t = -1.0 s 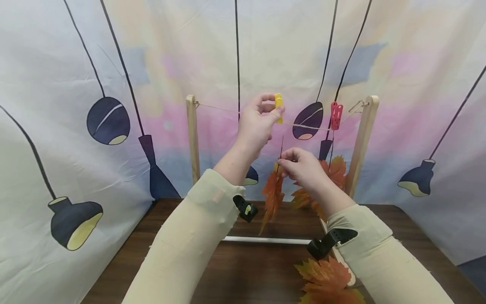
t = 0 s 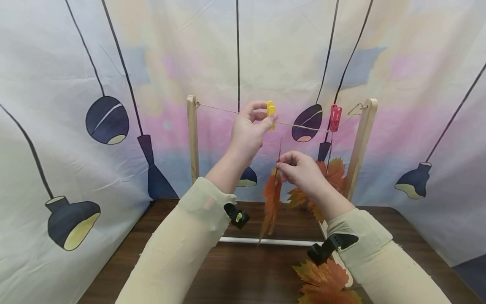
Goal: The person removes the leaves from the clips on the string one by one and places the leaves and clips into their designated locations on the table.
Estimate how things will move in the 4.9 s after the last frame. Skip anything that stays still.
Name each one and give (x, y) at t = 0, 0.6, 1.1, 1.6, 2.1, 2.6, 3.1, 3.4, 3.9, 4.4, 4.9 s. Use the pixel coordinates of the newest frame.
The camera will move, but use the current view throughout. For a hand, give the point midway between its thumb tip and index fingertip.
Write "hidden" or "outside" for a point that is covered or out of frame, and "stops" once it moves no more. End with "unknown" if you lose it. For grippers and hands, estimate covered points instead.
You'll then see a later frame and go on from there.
yellow clothespin: (271, 115) (268, 117) (264, 122) (263, 130) (262, 148) (260, 164) (252, 174) (250, 177) (246, 183) (240, 191) (233, 197)
orange maple leaf: (272, 199) (271, 204) (267, 212) (269, 220) (269, 229) (268, 234) (267, 238) (266, 241) (269, 245) (274, 249) (279, 248)
left hand: (270, 110) (265, 114) (262, 118) (260, 126) (259, 143) (258, 156) (247, 166) (243, 168) (241, 176) (235, 184) (228, 191)
right hand: (272, 164) (270, 169) (269, 173) (269, 177) (270, 187) (275, 195) (275, 201) (277, 204) (283, 207) (289, 213) (298, 217)

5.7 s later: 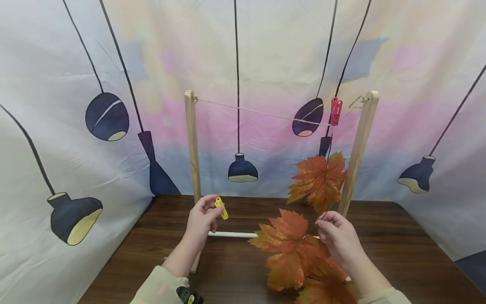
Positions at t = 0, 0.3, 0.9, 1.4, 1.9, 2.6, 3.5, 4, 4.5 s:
yellow clothespin: (222, 209) (214, 212) (202, 220) (195, 224) (192, 227) (177, 239) (160, 252) (159, 256) (160, 256)
orange maple leaf: (290, 248) (294, 251) (298, 254) (303, 256) (311, 261) (318, 268) (316, 274) stops
left hand: (215, 202) (206, 205) (194, 214) (185, 219) (180, 222) (165, 233) (146, 248) (146, 254) (146, 254)
right hand: (314, 223) (318, 227) (322, 232) (326, 235) (332, 237) (340, 246) (337, 252) stops

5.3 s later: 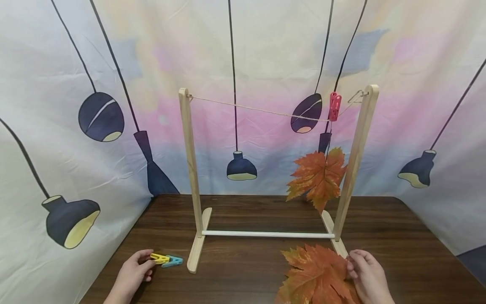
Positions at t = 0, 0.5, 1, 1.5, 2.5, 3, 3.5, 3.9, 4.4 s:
left hand: (146, 258) (146, 261) (147, 260) (136, 249) (143, 223) (145, 216) (145, 206) (148, 201) (155, 196)
right hand: (345, 253) (350, 254) (360, 254) (373, 251) (379, 224) (378, 216) (376, 211) (374, 208) (371, 205)

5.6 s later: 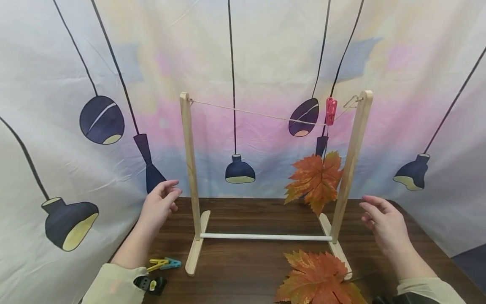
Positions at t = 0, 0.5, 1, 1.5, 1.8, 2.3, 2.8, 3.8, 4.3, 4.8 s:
left hand: (172, 186) (180, 183) (185, 180) (198, 174) (206, 172) (218, 168) (232, 163) (252, 150) (262, 147) (267, 143)
right hand: (357, 201) (353, 199) (352, 196) (350, 195) (350, 195) (347, 194) (347, 192) (344, 190) (342, 187) (334, 184)

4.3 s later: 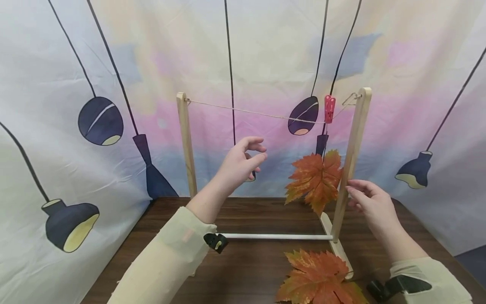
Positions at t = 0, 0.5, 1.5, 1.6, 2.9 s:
left hand: (260, 147) (265, 142) (277, 135) (277, 134) (299, 116)
right hand: (342, 186) (334, 183) (321, 172) (321, 171) (322, 153)

